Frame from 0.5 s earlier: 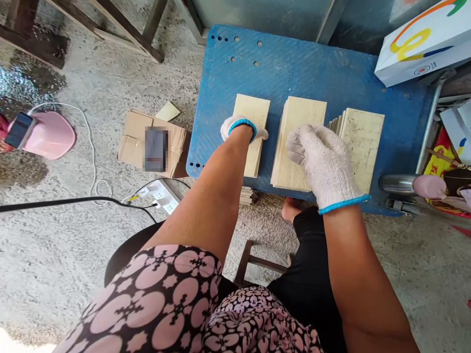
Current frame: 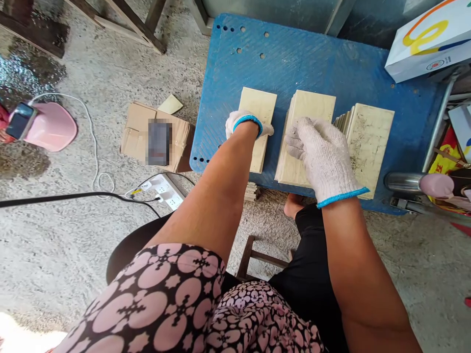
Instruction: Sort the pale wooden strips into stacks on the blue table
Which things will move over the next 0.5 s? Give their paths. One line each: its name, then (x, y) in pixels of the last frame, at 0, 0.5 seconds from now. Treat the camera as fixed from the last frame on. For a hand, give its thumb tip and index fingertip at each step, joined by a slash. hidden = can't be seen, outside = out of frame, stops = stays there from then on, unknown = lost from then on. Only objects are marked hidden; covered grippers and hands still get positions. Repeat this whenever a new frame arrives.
left hand: (273, 124)/(249, 121) (268, 157)/(231, 131)

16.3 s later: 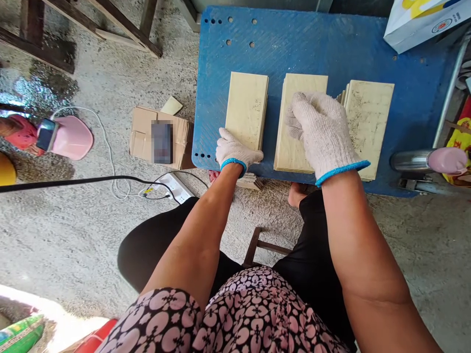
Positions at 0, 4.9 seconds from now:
left hand: (260, 158)/(222, 129) (238, 179)/(215, 171)

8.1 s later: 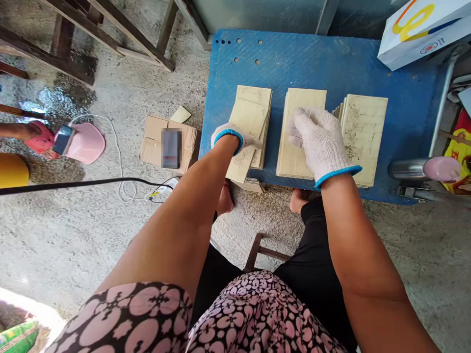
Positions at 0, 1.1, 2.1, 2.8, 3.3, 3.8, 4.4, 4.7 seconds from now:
pale wooden strip: (245, 140) (238, 138) (241, 120) (244, 119) stops
left hand: (261, 138)/(241, 136) (223, 141)/(223, 153) (224, 122)/(227, 138) (226, 122)/(231, 138) (226, 126)/(231, 141) (224, 136)/(225, 136) (231, 139)/(231, 140) (232, 139)/(232, 142)
right hand: (294, 109)/(290, 120) (285, 112)/(282, 119) (285, 112)/(282, 119) (283, 112)/(280, 121) (283, 113)/(280, 121) (283, 114)/(280, 123) (282, 114)/(278, 121) (283, 113)/(278, 120)

